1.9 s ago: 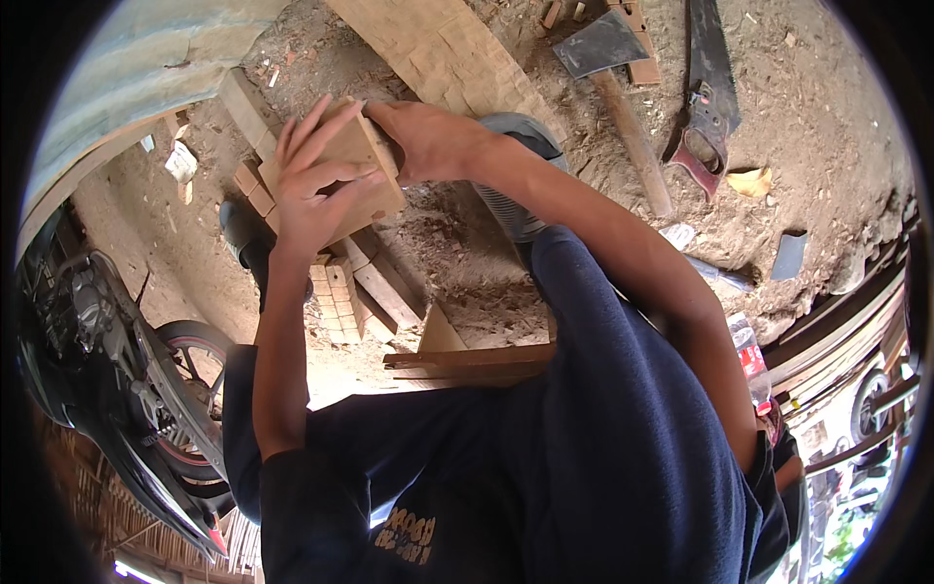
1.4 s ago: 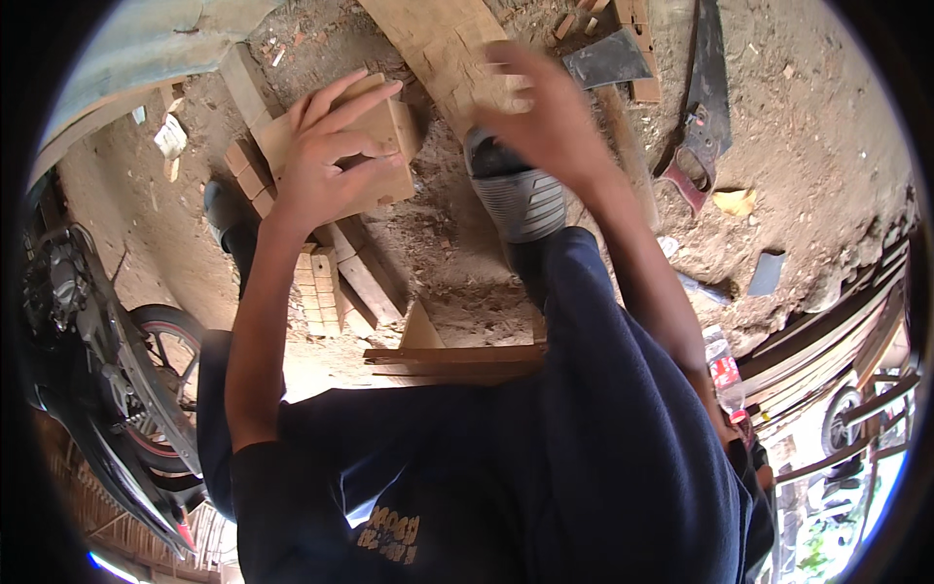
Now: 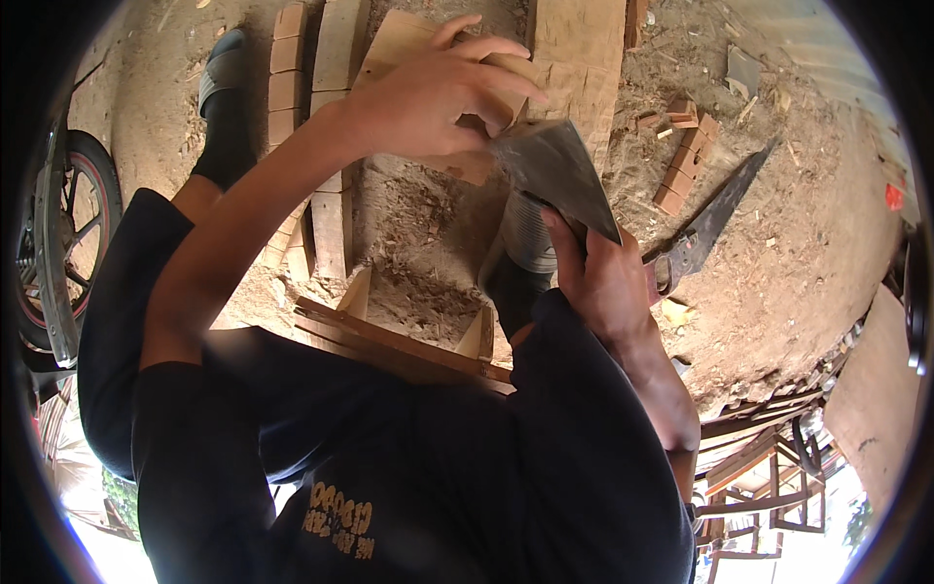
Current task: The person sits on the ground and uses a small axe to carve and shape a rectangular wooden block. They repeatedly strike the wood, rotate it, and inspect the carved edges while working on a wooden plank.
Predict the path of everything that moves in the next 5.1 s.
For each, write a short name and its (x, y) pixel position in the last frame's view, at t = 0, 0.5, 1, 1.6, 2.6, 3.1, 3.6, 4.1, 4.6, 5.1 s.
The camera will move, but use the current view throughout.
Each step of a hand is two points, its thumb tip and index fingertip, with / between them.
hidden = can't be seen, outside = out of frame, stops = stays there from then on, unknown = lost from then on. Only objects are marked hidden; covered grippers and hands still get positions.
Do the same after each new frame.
small axe with wooden handle: (565, 182) (544, 187) (567, 208) (536, 203) (656, 227) (613, 171) (637, 164) (647, 184) (645, 203) (645, 203)
joined rectangular wooden boards: (438, 95) (444, 96) (443, 96) (441, 94) (423, 111) (412, 96) (410, 100) (411, 102) (412, 105) (438, 111)
left hand: (476, 135)/(480, 131) (468, 133)/(480, 129) (476, 140)/(464, 136) (456, 143)/(477, 131) (441, 175)/(459, 124) (468, 129)/(449, 105) (476, 123)/(444, 116) (458, 128)/(433, 123) (458, 128)/(447, 118) (484, 117)/(482, 110)
right hand: (544, 226)/(569, 180) (531, 231)/(556, 189) (545, 241)/(572, 193) (529, 239)/(557, 191) (630, 241)/(622, 247) (586, 211)/(591, 203) (611, 185)/(602, 197) (626, 193)/(639, 198) (451, 148)/(440, 165) (490, 141)/(476, 161)

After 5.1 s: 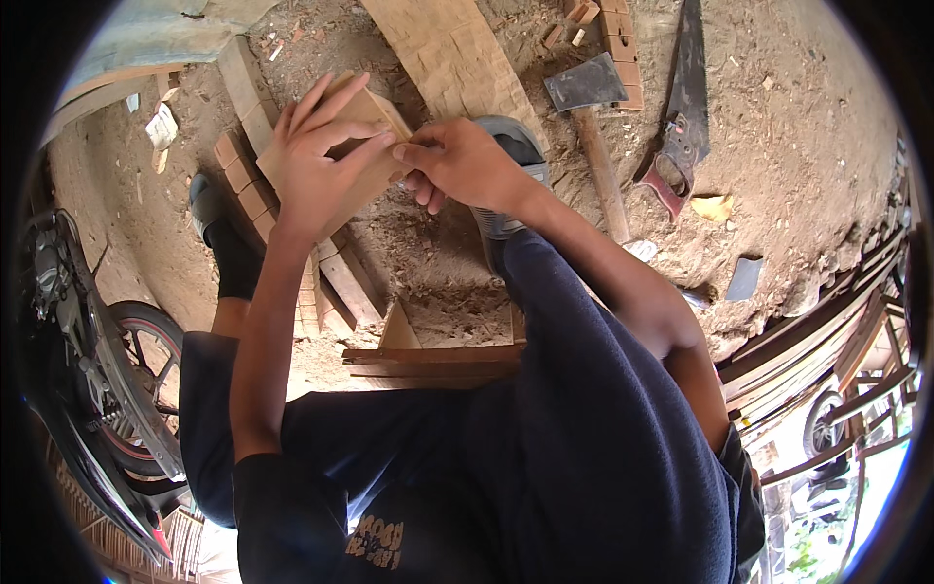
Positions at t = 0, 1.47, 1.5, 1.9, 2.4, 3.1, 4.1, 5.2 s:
small axe with wooden handle: (587, 114) (592, 97) (587, 99) (481, 121) (485, 116) (536, 105) (488, 104) (478, 99)
joined rectangular wooden boards: (343, 158) (363, 157) (359, 162) (361, 150) (365, 152) (366, 155) (380, 154) (393, 146)
left hand: (382, 137)/(379, 133) (413, 136)/(406, 132) (412, 137)/(404, 132) (406, 132)/(396, 124) (406, 133)/(401, 124) (409, 141)/(418, 120) (383, 61)/(385, 81) (393, 71)/(392, 77)
right hand: (394, 153)/(402, 174) (568, 128)/(574, 137) (568, 137)/(574, 146) (475, 176)/(483, 145) (478, 174)/(488, 151) (525, 166)/(535, 138) (475, 167)/(487, 131) (464, 163)/(481, 127)

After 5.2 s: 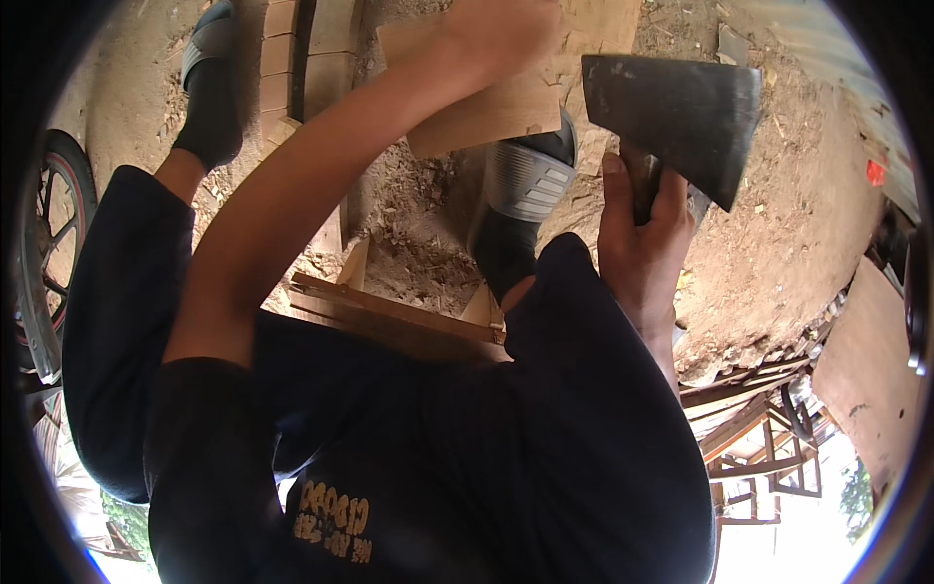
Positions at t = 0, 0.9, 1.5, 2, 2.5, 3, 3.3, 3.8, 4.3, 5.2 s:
small axe with wooden handle: (664, 128) (609, 107) (641, 101) (620, 107) (672, 112) (620, 113) (620, 110) (664, 115) (584, 111) (626, 98)
left hand: (534, 29)/(522, 31) (536, 19)/(527, 26) (534, 25)/(528, 27) (536, 24)/(528, 31) (539, 18)/(528, 26) (548, 15)/(532, 25) (557, 18)/(545, 26) (553, 16)/(534, 25) (552, 22)/(538, 29) (545, 26)/(535, 26)
right hand: (607, 158)/(631, 141) (582, 164)/(603, 148) (594, 150)/(617, 142) (589, 157)/(607, 148) (604, 149)/(625, 141) (587, 159)/(604, 148) (586, 155)/(607, 141) (599, 157)/(619, 144) (579, 165)/(597, 149) (595, 149)/(617, 133)

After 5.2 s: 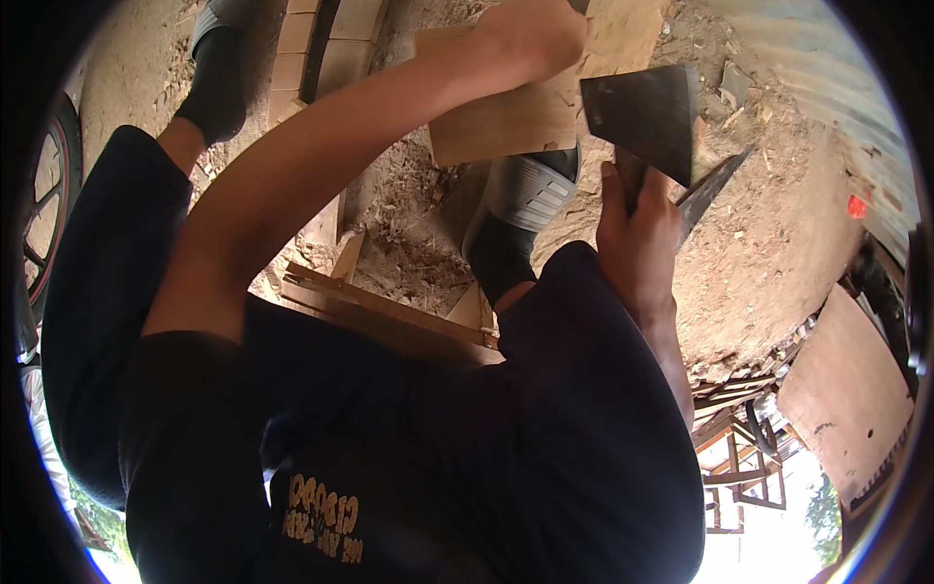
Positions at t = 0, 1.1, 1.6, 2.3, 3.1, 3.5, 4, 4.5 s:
small axe with wooden handle: (639, 126) (673, 136) (608, 127) (585, 128) (612, 196) (625, 205) stops
joined rectangular wooden boards: (499, 99) (486, 97) (489, 97) (481, 98) (451, 98) (500, 93) (499, 100) (437, 74)
left hand: (566, 43)/(555, 41) (549, 42)/(538, 40) (564, 47)/(553, 45) (571, 58)/(537, 52) (514, 1)/(454, 26) outside/(412, 15) outside/(425, 7) outside
right hand: (605, 169)/(625, 156) (608, 161)/(624, 155) (583, 170)/(587, 170) (573, 168)/(578, 181) (584, 199)/(582, 214) (604, 205)/(620, 197) (558, 163)/(607, 71) (490, 98)/(484, 51)

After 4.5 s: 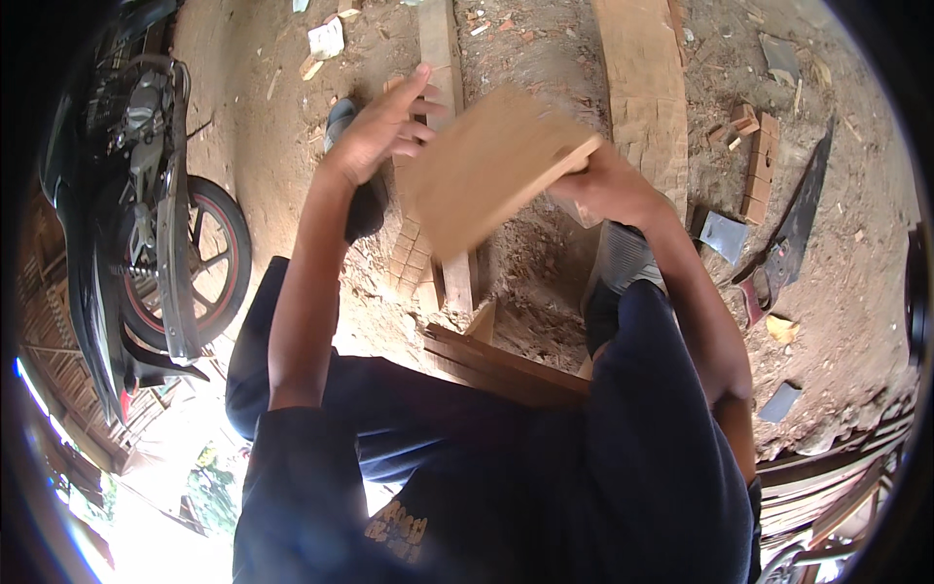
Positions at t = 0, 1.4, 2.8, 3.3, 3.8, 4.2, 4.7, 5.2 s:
joined rectangular wooden boards: (496, 168) (588, 85) (588, 120) (589, 118) (592, 122) (590, 122) (594, 123) (554, 125)
short notched wooden block: (409, 260) (498, 115) (511, 132) (516, 137) (513, 135) (510, 136) (511, 139) hidden
left hand: (428, 71)/(432, 100) (510, 146)/(498, 82) (539, 165)/(520, 101) (541, 161)/(525, 100) (533, 155)/(522, 91) (528, 163)/(516, 97) (522, 164)/(516, 100) (469, 125)/(469, 92)
right hand: (537, 177)/(529, 137) (603, 122)/(599, 108) (638, 167)/(646, 135) (642, 167)/(652, 132) (643, 167)/(656, 128) (644, 169)/(660, 127) (643, 169)/(660, 125) (626, 182)/(657, 128)

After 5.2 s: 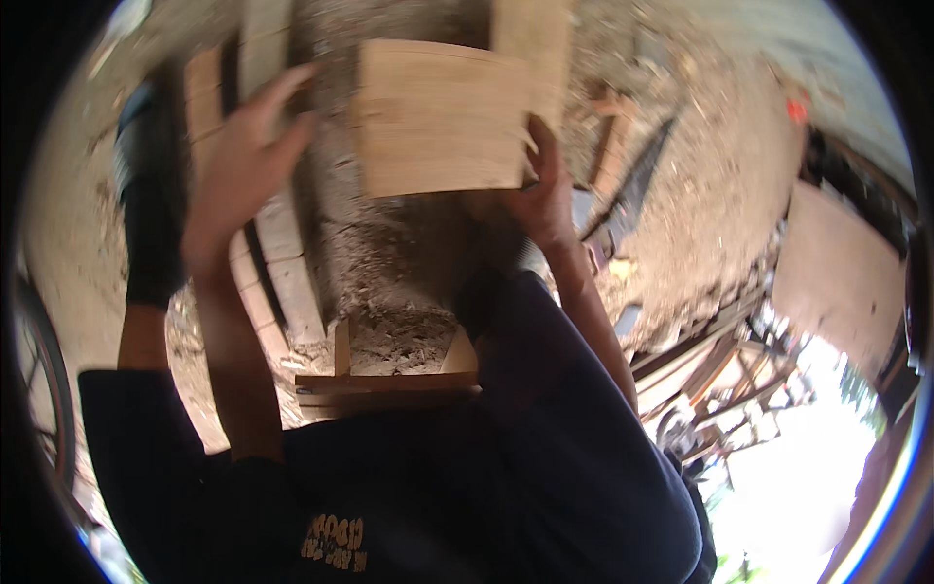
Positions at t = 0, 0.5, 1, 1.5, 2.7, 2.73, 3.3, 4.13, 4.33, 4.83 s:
small axe with wooden handle: (582, 209) (582, 209) (582, 209) (582, 209) (582, 209) (582, 209) (582, 209) (576, 214) (591, 213) (576, 140)
left hand: (309, 118)/(308, 68) (316, 26)/outside (546, 118)/(540, 46) (589, 213)/(589, 159) (590, 176)/(608, 168) (546, 149)/(561, 136) (369, 102)/(354, 91) (377, 96)/(369, 74) (376, 100)/(371, 76) (382, 101)/(378, 86)
right hand: (489, 169)/(531, 114) (579, 296)/(579, 291) (554, 286)/(554, 281) (556, 288)/(557, 284) (564, 286)/(565, 279) (564, 285)/(568, 280) (533, 242)/(545, 242) (563, 230)/(566, 238) (574, 236)/(576, 245) (566, 214)/(562, 216)

